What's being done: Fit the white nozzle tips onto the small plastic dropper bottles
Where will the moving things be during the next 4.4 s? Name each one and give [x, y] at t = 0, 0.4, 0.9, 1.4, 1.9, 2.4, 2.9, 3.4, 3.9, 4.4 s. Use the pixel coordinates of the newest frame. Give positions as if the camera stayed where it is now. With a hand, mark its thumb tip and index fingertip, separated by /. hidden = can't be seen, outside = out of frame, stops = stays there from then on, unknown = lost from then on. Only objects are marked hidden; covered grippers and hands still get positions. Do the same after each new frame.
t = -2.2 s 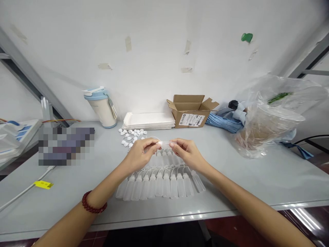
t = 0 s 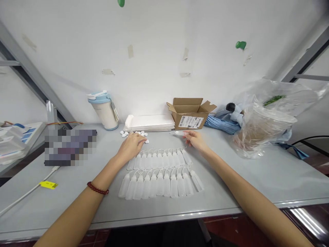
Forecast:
small translucent dropper bottle: [186, 156] [186, 156] [186, 156] [186, 156] [176, 139] [170, 148] [171, 152] [172, 151] [170, 151] [172, 149]
white nozzle tip: hidden hidden [145, 140] [145, 141] [159, 145] [161, 147] [162, 151] [162, 150] stops
left hand: [144, 140]/[147, 141] [144, 141]/[148, 142] [144, 143]/[145, 145] [146, 142]/[148, 140] [161, 147]/[159, 143] [163, 146]/[162, 150] [164, 149]/[162, 153] [164, 150]/[163, 150] [164, 149]/[163, 152] [165, 144]/[163, 156]
right hand: [183, 133]/[183, 133] [184, 131]/[185, 128] [182, 152]/[196, 155] [186, 156]/[195, 159] [175, 144]/[180, 143] [170, 151]/[174, 150] [170, 151]/[173, 151] [169, 153]/[171, 150] [169, 154]/[169, 150] [169, 151]/[172, 149]

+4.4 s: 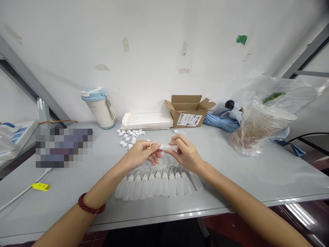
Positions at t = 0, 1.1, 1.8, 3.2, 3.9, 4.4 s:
small translucent dropper bottle: [170, 148] [168, 149] [168, 150] [182, 136] [183, 133] [182, 132]
white nozzle tip: [161, 147] [162, 148] [163, 149] [176, 137] [178, 134] [177, 132]
left hand: [162, 143]/[161, 155] [164, 148]/[161, 158] [164, 148]/[162, 161] [149, 142]/[153, 145] [147, 140]/[149, 137] [149, 141]/[150, 138]
right hand: [167, 150]/[170, 148] [168, 149]/[165, 148] [168, 147]/[165, 153] [182, 137]/[181, 135] [186, 135]/[182, 134] [184, 136]/[178, 135]

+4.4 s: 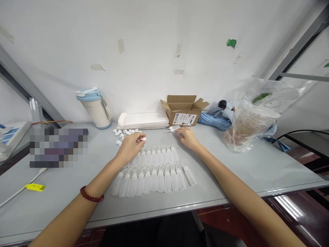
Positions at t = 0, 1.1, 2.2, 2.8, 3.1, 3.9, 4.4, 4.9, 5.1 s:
small translucent dropper bottle: [175, 154] [175, 153] [165, 146] [163, 146] [163, 146] [164, 146] stops
white nozzle tip: [144, 139] [150, 142] [155, 143] stops
left hand: [145, 140]/[147, 138] [152, 144]/[152, 141] [157, 144]/[157, 145] [159, 145]/[159, 145] [158, 143]/[157, 152] [158, 144]/[157, 153] [159, 144]/[159, 152] [160, 147]/[160, 153] [158, 143]/[157, 154]
right hand: [180, 135]/[174, 134] [175, 150]/[183, 153] [162, 151]/[162, 146] [164, 144]/[161, 147] [165, 144]/[161, 147] [165, 141]/[163, 147] [165, 139]/[165, 144] [166, 139]/[166, 143] [162, 147]/[163, 143]

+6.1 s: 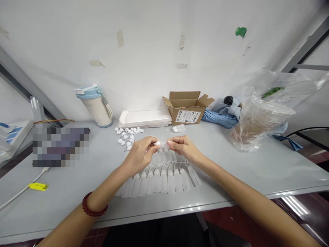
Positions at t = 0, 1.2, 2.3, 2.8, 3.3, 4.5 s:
small translucent dropper bottle: [165, 144] [182, 132] [184, 136] stops
white nozzle tip: [158, 143] [176, 132] [177, 136] [177, 136] [177, 136] hidden
small translucent dropper bottle: hidden [172, 155] [172, 153] [169, 141] [163, 148] [166, 146]
white nozzle tip: hidden [130, 145] [148, 141] [154, 143] [157, 145] [157, 145]
left hand: [159, 145]/[160, 147] [131, 146]/[129, 150] [149, 143]/[150, 143] [156, 145]/[156, 145] [159, 146]/[161, 143] [159, 145]/[160, 146]
right hand: [167, 142]/[171, 150] [184, 134]/[182, 131] [174, 153]/[184, 154] [171, 146]/[175, 149] [164, 151]/[165, 156] [167, 139]/[167, 141]

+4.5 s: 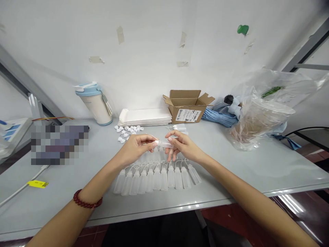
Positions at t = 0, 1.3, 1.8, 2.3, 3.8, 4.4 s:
left hand: [159, 143]/[160, 144] [158, 138]/[156, 151] [159, 140]/[158, 150] [161, 145]/[161, 147] [159, 143]/[157, 150] [160, 141]/[160, 151]

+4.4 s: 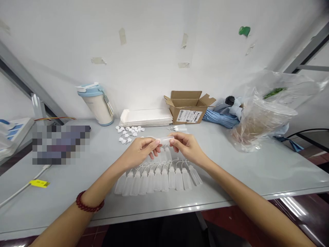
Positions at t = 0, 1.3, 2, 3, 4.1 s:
small translucent dropper bottle: [166, 141] [191, 134] [186, 134] stops
white nozzle tip: [158, 141] hidden [180, 133] stops
small translucent dropper bottle: hidden [168, 154] [168, 154] [169, 153] [164, 143]
white nozzle tip: hidden [142, 138] [141, 139] [149, 138] [155, 141]
left hand: [161, 142]/[161, 152] [143, 139]/[146, 138] [142, 140]/[144, 139] [151, 141]/[150, 136] [158, 140]/[156, 142]
right hand: [170, 139]/[168, 142] [188, 135]/[189, 135] [185, 136]/[188, 133] [169, 154]/[175, 156] [166, 148]/[170, 144]

